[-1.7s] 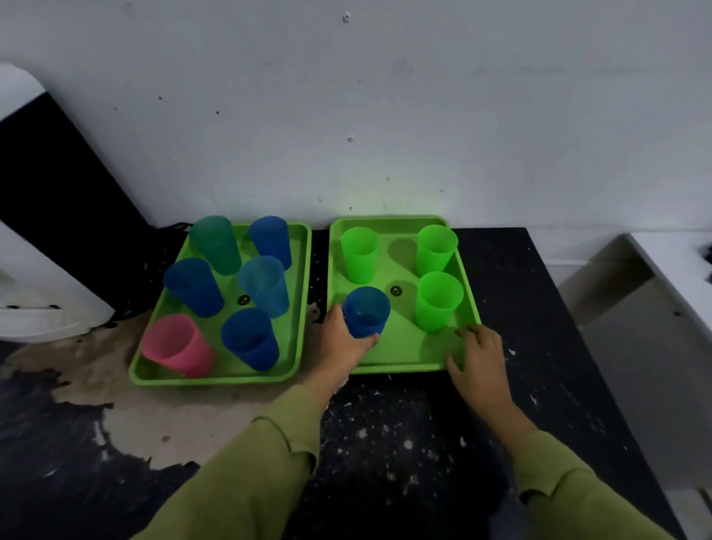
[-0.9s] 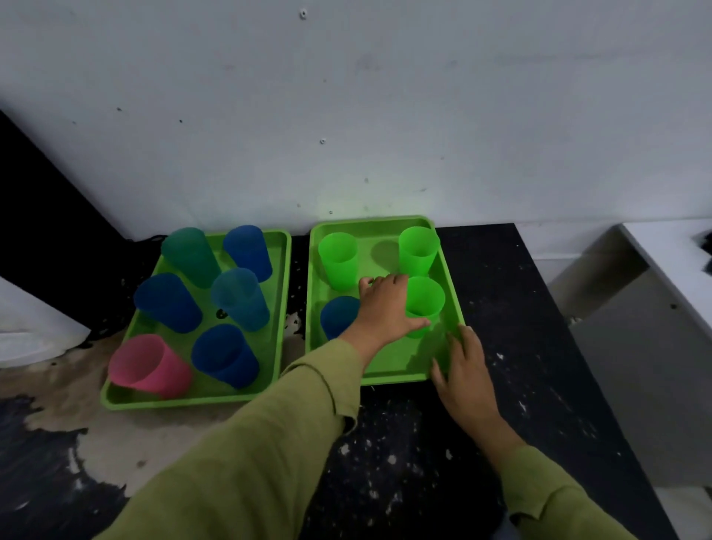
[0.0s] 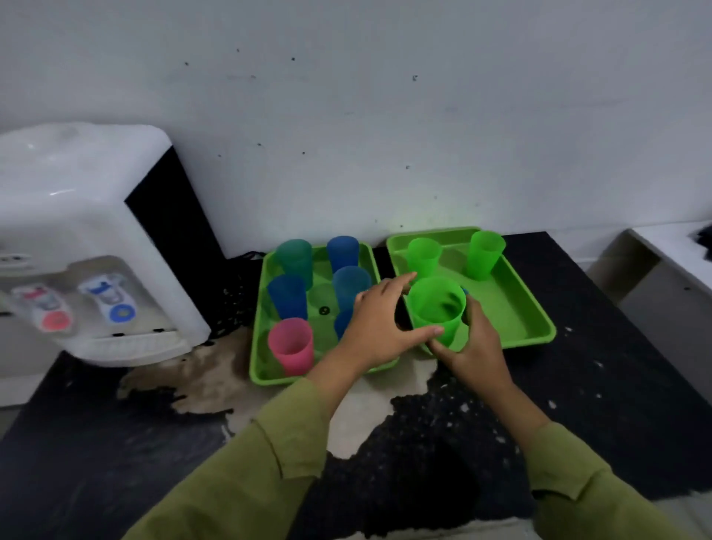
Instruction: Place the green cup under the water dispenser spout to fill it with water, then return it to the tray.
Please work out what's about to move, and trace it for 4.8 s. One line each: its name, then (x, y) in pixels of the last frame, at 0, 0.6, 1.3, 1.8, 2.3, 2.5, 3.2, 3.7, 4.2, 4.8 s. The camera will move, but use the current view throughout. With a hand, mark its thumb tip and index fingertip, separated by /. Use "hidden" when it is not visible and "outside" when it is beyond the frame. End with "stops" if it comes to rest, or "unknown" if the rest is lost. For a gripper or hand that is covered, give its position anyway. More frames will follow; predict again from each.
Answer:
green plastic cup: (436, 311) (264, 322) (148, 351) (113, 328) (112, 327) (115, 325) (111, 326) (103, 324) (81, 327) (81, 327)
blue and white tap lever: (113, 303) (113, 303) (113, 303) (113, 303) (113, 303) (114, 302) (110, 310) (75, 298) stops
left hand: (443, 327)/(416, 270) (192, 374)/(188, 357) (73, 333)/(64, 317) (60, 331)/(24, 287) (70, 337)/(59, 307) (96, 316)/(95, 315) (82, 315)/(94, 324) (51, 302)/(42, 321) (51, 301)/(39, 321) (53, 300)/(44, 319)
right hand: (422, 335)/(446, 296) (248, 349)/(282, 304) (139, 371)/(172, 341) (110, 349)/(148, 319) (120, 349)/(153, 314) (121, 349)/(154, 314) (126, 350)/(160, 320) (127, 348)/(163, 322) (164, 334)/(178, 327) (134, 276)/(158, 261)

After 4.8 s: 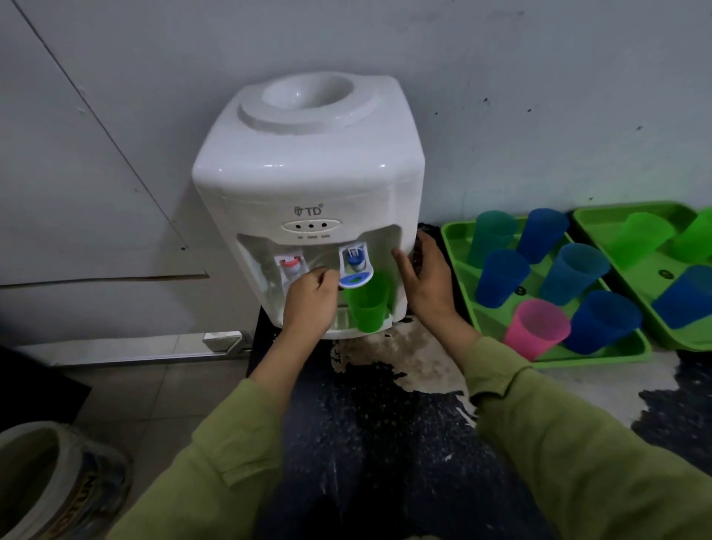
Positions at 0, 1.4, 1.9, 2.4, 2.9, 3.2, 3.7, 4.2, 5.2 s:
green plastic cup: (368, 302) (365, 310) (377, 324) (481, 323) (648, 253) outside outside outside outside
left hand: (330, 270)/(337, 291) (381, 323)/(358, 293) (396, 339)/(366, 317) (509, 341)/(463, 316) (684, 272)/(634, 240) outside outside outside outside
right hand: (395, 248)/(406, 232) (371, 278)/(377, 285) (426, 300)/(427, 297) (595, 323)/(584, 305) outside outside outside outside outside

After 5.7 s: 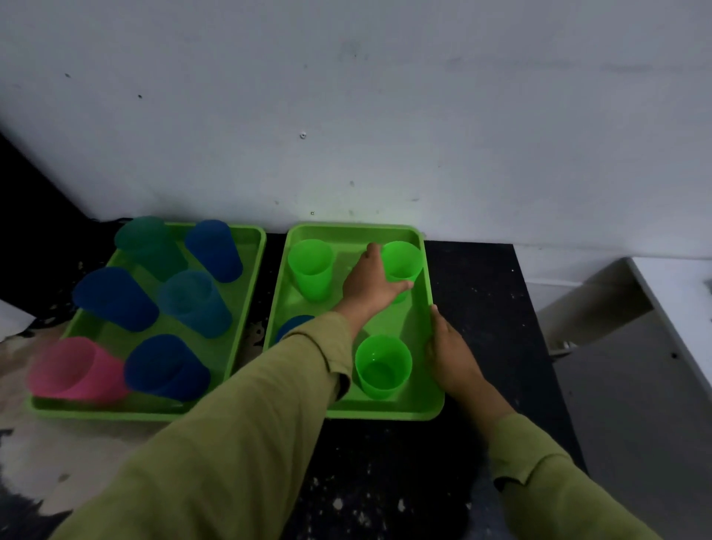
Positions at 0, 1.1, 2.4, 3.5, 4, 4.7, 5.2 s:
green plastic cup: (399, 266) (88, 277) outside outside outside outside outside
left hand: (414, 282)/(381, 247) (1, 306)/outside outside outside outside outside outside
right hand: (432, 341)/(436, 305) (135, 284)/(161, 257) outside outside outside outside outside

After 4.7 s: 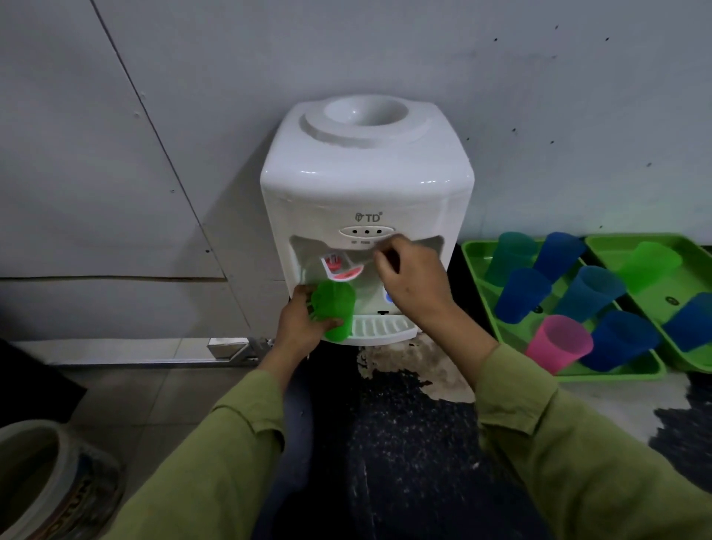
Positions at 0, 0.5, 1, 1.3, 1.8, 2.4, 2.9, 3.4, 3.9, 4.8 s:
green plastic cup: (334, 308) (333, 309) (334, 310) (334, 309) (336, 310) (334, 315) (350, 338) (467, 324) (603, 269) (689, 253)
red and white tap lever: (343, 268) (343, 268) (343, 268) (343, 268) (339, 274) (337, 284) stops
left hand: (340, 324)/(316, 292) (340, 323)/(316, 293) (341, 322)/(318, 293) (341, 322)/(317, 292) (342, 322)/(319, 293) (338, 322)/(320, 298) (370, 355)/(344, 326) (508, 352)/(477, 311) (671, 295)/(599, 248) (671, 302)/(658, 280)
right hand: (377, 249)/(377, 250) (388, 227)/(404, 180) (388, 226)/(404, 182) (373, 243)/(390, 219) (356, 270)/(356, 286) (352, 289)/(355, 295) (394, 356)/(394, 327) (503, 375)/(499, 308) (632, 290)/(647, 252) outside

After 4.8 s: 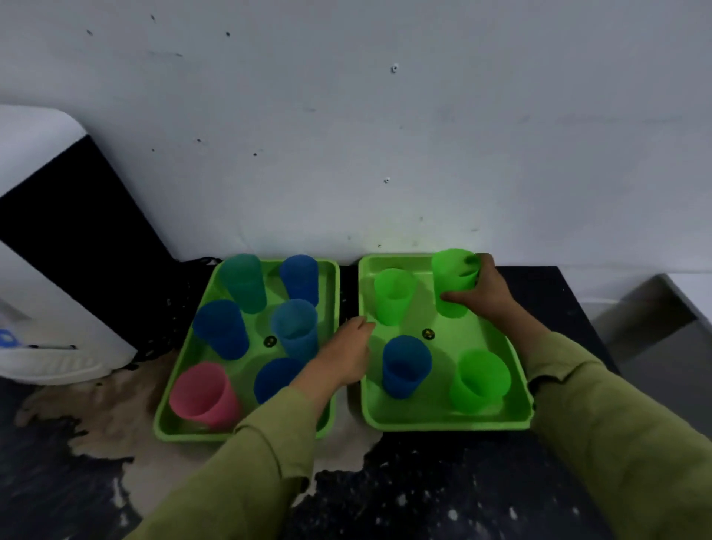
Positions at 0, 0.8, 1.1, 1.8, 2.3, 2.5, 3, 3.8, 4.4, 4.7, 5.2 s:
green plastic cup: (454, 281) (452, 294) (461, 293) stops
green plastic cup: (393, 295) (393, 295) (391, 295) (370, 272) (217, 291) (135, 321) (61, 376) (52, 350) (23, 360) (57, 348) (60, 347)
blue and white tap lever: outside outside outside outside outside outside outside outside outside (8, 325) outside
left hand: (364, 346)/(372, 318) (366, 354)/(371, 328) (369, 337)/(369, 312) (300, 307)/(298, 281) (107, 338)/(109, 312) (29, 364)/(36, 341) outside outside outside (27, 370)/outside (26, 371)/(10, 336)
right hand: (442, 297)/(469, 264) (437, 308)/(470, 259) (398, 300)/(407, 258) (355, 284)/(376, 232) (164, 308)/(212, 251) (62, 341)/(113, 286) outside/(40, 345) outside/(28, 329) outside/(26, 326) (3, 333)/(24, 340) outside

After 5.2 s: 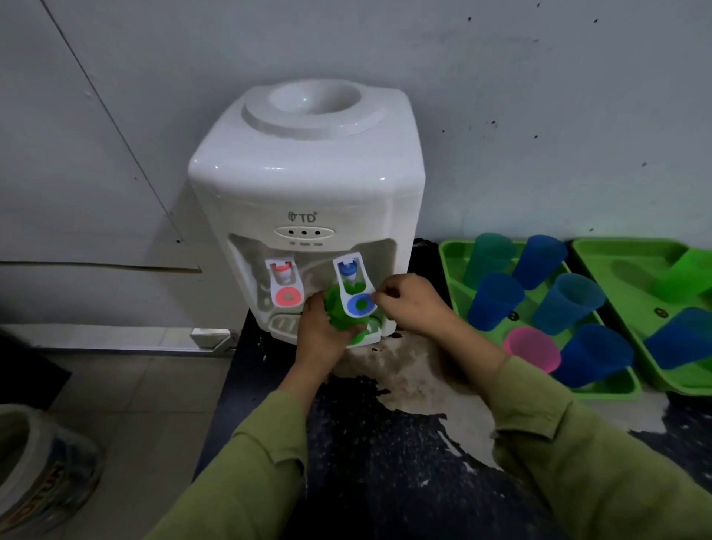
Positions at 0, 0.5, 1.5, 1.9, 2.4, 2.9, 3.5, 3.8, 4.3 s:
green plastic cup: (348, 312) (349, 313) (350, 311) (349, 311) (349, 312) (349, 316) (354, 330) (381, 355) (513, 312)
blue and white tap lever: (355, 291) (355, 276) (355, 276) (355, 276) (355, 280) (350, 286) stops
left hand: (366, 328)/(335, 297) (367, 326)/(337, 294) (366, 325)/(337, 294) (366, 325)/(336, 295) (365, 324)/(334, 296) (365, 327)/(337, 300) (373, 342)/(339, 312) (402, 365)/(359, 339) (543, 318)/(485, 288)
right hand: (374, 294)/(381, 311) (388, 246)/(415, 231) (386, 240)/(410, 209) (388, 240)/(408, 208) (366, 268)/(377, 289) (365, 288)/(367, 295) (405, 308)/(411, 303) (457, 328)/(458, 304) (589, 318)/(583, 285)

